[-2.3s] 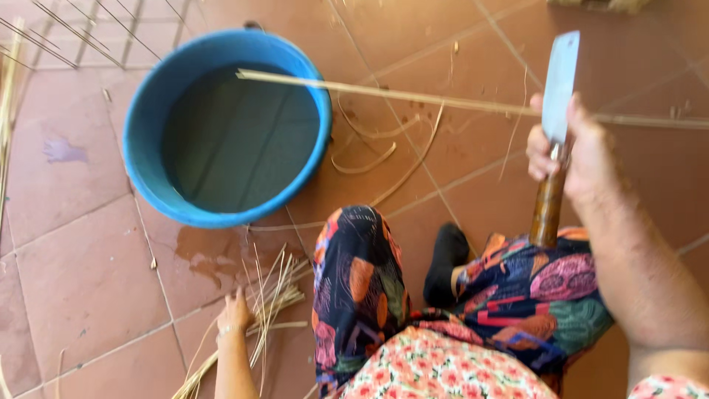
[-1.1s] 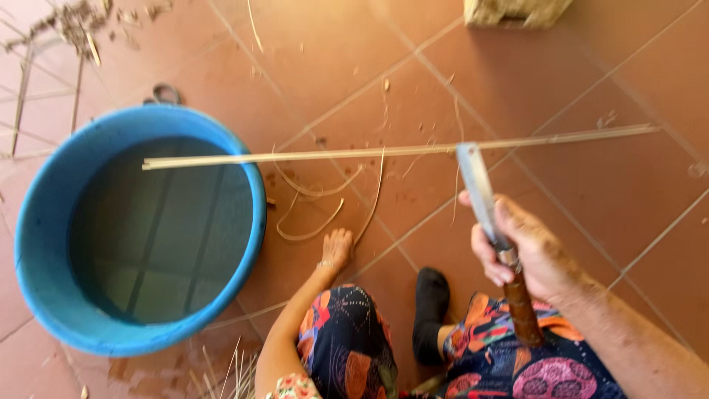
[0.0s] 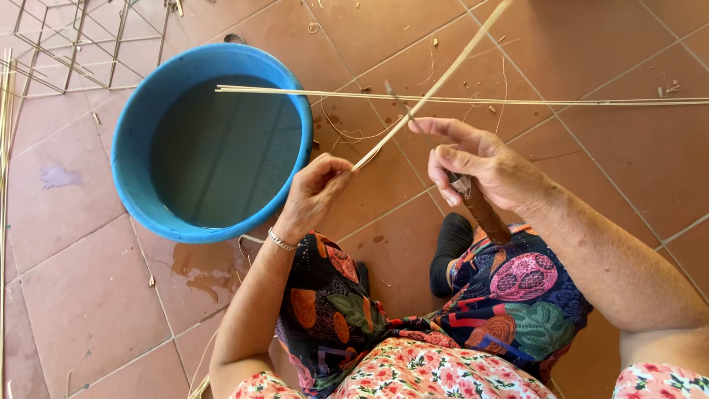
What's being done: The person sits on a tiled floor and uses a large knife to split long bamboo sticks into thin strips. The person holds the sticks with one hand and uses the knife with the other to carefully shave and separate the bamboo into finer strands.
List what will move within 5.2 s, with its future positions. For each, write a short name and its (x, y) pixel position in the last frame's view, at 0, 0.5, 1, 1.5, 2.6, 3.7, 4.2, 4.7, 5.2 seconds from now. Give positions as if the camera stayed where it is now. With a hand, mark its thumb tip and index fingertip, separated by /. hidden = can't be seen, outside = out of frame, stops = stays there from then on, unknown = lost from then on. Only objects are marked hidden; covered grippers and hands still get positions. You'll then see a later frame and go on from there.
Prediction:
large knife with wooden handle: (452, 172) (434, 151) (412, 162) (417, 151) (416, 164) (423, 160) (437, 147) (422, 166) (417, 169)
thin flexible bamboo strip: (371, 153) (400, 145) (398, 133) (384, 150) (375, 142) (379, 171) (366, 215) (354, 232) (341, 237)
left hand: (349, 178)/(353, 174) (370, 179)/(374, 169) (384, 172)/(383, 167) (375, 177)/(374, 174) (376, 150)/(379, 142) (391, 155)/(396, 161) (391, 162)/(399, 168) (386, 160)/(388, 174) (387, 162)/(394, 166)
right hand: (444, 148)/(415, 126) (425, 144)/(409, 127) (400, 158)/(393, 150) (405, 149)/(399, 141) (404, 156)/(393, 136) (414, 158)/(407, 137) (427, 147)/(418, 131) (414, 167)/(401, 140) (408, 176)/(396, 151)

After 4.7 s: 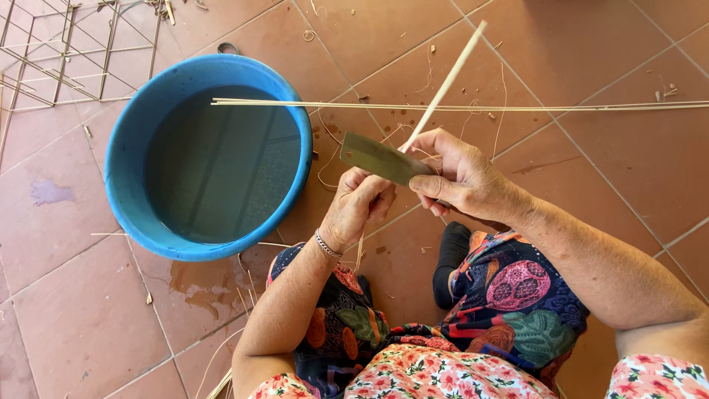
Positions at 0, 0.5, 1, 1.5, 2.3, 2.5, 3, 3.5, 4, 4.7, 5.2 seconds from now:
large knife with wooden handle: (423, 181) (418, 184) (418, 185) (424, 174) (465, 153) (454, 164) (514, 116) (474, 157) (470, 165) (445, 189) (448, 185)
thin flexible bamboo strip: (359, 255) (348, 260) (350, 258) (347, 264) (348, 251) (350, 255) (335, 251) (292, 234) (288, 239) (281, 257) (293, 239)
left hand: (386, 175)/(388, 189) (387, 177)/(395, 180) (387, 176)/(396, 175) (389, 181)/(395, 188) (374, 173)/(376, 183) (377, 175)/(379, 184) (362, 158)/(361, 157) (380, 169)/(380, 164) (370, 161)/(369, 159) (389, 158)/(392, 154) (384, 157)/(384, 153)
right hand: (415, 182)/(401, 155) (409, 191)/(396, 166) (409, 190)/(397, 169) (419, 177)/(408, 165) (465, 144)/(454, 84) (444, 151)/(422, 110) (502, 98)/(502, 51) (467, 131)/(435, 83) (454, 147)/(440, 85) (415, 178)/(396, 129) (411, 184)/(394, 127)

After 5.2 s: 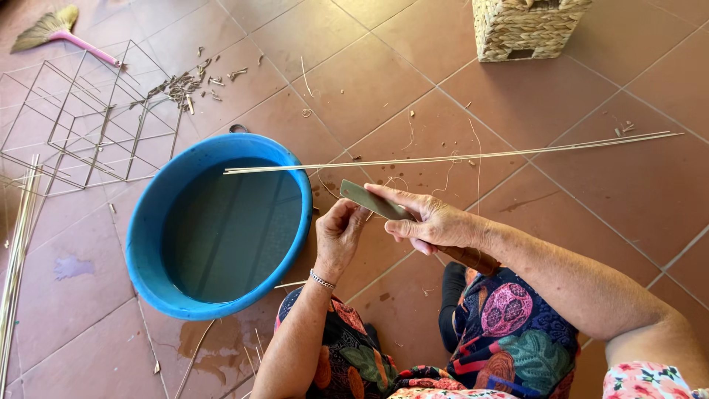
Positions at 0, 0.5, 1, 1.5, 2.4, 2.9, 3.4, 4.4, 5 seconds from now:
large knife with wooden handle: (419, 226) (420, 212) (420, 207) (397, 185) (472, 176) (465, 210) (434, 189) (393, 160) (380, 169)
thin flexible bamboo strip: (288, 285) (267, 303) (266, 297) (264, 300) (255, 296) outside outside hidden hidden
small bunch of long bamboo sticks: (454, 157) (454, 157) (454, 157) (454, 157) (454, 157) (454, 157) (454, 157) (454, 157) (387, 168)
left hand: (366, 209)/(365, 206) (368, 206)/(370, 197) (375, 204)/(375, 194) (376, 195)/(375, 183) (320, 227)/(323, 225) unknown
right hand: (386, 227)/(370, 183) (389, 208)/(380, 165) (387, 192)/(382, 159) (379, 158)/(380, 130) (476, 117)/(480, 130) (422, 176)/(432, 187) unknown

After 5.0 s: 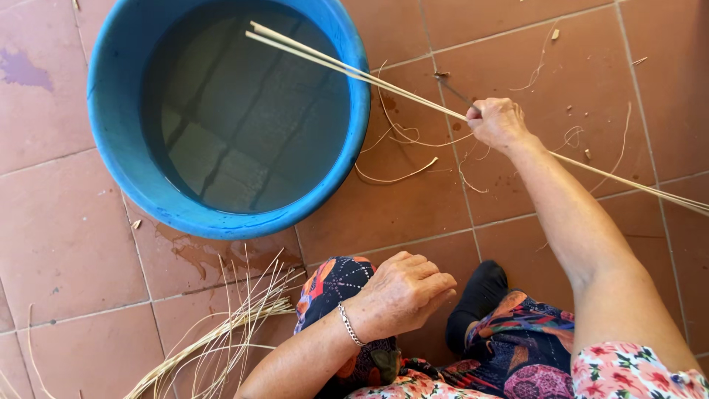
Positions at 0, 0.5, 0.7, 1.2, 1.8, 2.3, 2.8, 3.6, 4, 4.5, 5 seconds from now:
large knife with wooden handle: (468, 102) (475, 107) (485, 132) (516, 248) outside (574, 276) (658, 351) (554, 304) (558, 334) (552, 340) (559, 351)
long flat bamboo stick: hidden (474, 129) (486, 144) (451, 252) hidden hidden (361, 335) (229, 337) (230, 349) (247, 377) (256, 385)
small bunch of long bamboo sticks: (504, 135) (498, 134) (505, 149) (542, 167) stops
left hand: (450, 299)/(448, 290) (451, 294)/(448, 287) (444, 273)/(446, 258) (372, 221)/(387, 217) outside outside (333, 283)/(332, 278) (449, 234)/(452, 229) (472, 260)/(473, 252) (475, 275)/(475, 267) (482, 294)/(484, 284)
right hand: (471, 122)/(469, 119) (464, 121)/(462, 120) (467, 144)/(462, 140) (484, 261)/(483, 235) outside/(650, 239) (582, 267)/(530, 237) (635, 358)/(580, 309) (582, 278)/(528, 226) (587, 321)/(516, 260) (583, 324)/(500, 297) (594, 346)/(502, 306)

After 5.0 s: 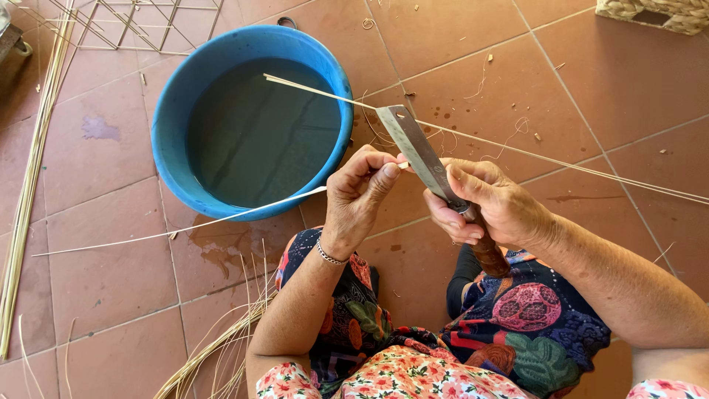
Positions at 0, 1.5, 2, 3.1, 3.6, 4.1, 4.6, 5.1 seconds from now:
large knife with wooden handle: (448, 191) (455, 192) (441, 187) (440, 189) (435, 193) (443, 180) (446, 172) (467, 179)
long flat bamboo stick: (219, 221) (232, 233) (241, 252) (256, 252) (251, 243) (260, 243) (254, 214) (237, 219)
left hand: (395, 170)/(400, 169) (403, 177)/(398, 179) (407, 175)/(407, 175) (407, 175)/(407, 175) (436, 164)/(437, 148) (418, 144)/(416, 139) (402, 150)/(398, 137) (409, 156)/(406, 148)
right hand: (459, 167)/(407, 172) (467, 161)/(403, 173) (456, 159)/(411, 173) (451, 155)/(404, 176) (438, 160)/(420, 183) (437, 141)/(422, 165) (458, 135)/(416, 144) (478, 152)/(439, 140)

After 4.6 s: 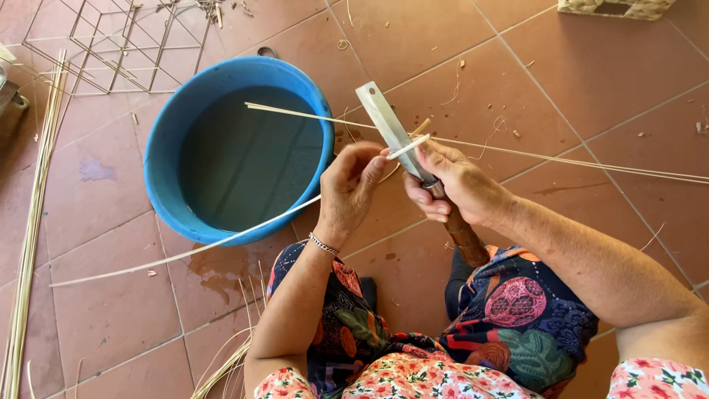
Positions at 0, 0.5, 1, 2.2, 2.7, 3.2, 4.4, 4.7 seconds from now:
large knife with wooden handle: (423, 175) (443, 179) (446, 189) (442, 195) (440, 195) (446, 182) (452, 171) (450, 172)
long flat bamboo stick: (246, 232) (230, 237) (228, 247) (233, 244) (233, 241) (244, 237) (270, 247) (270, 235)
left hand: (381, 159)/(375, 147) (388, 164)/(385, 156) (396, 175)/(401, 164) (395, 180)/(402, 170) (398, 183)/(400, 175) (389, 181)/(392, 177) (390, 186)/(389, 170) (386, 186)/(389, 184)
right hand: (429, 139)/(393, 151) (449, 153)/(414, 146) (453, 159)/(403, 157) (451, 168)/(407, 177) (447, 173)/(415, 180) (454, 158)/(410, 164) (465, 146)/(411, 160) (471, 157)/(400, 165)

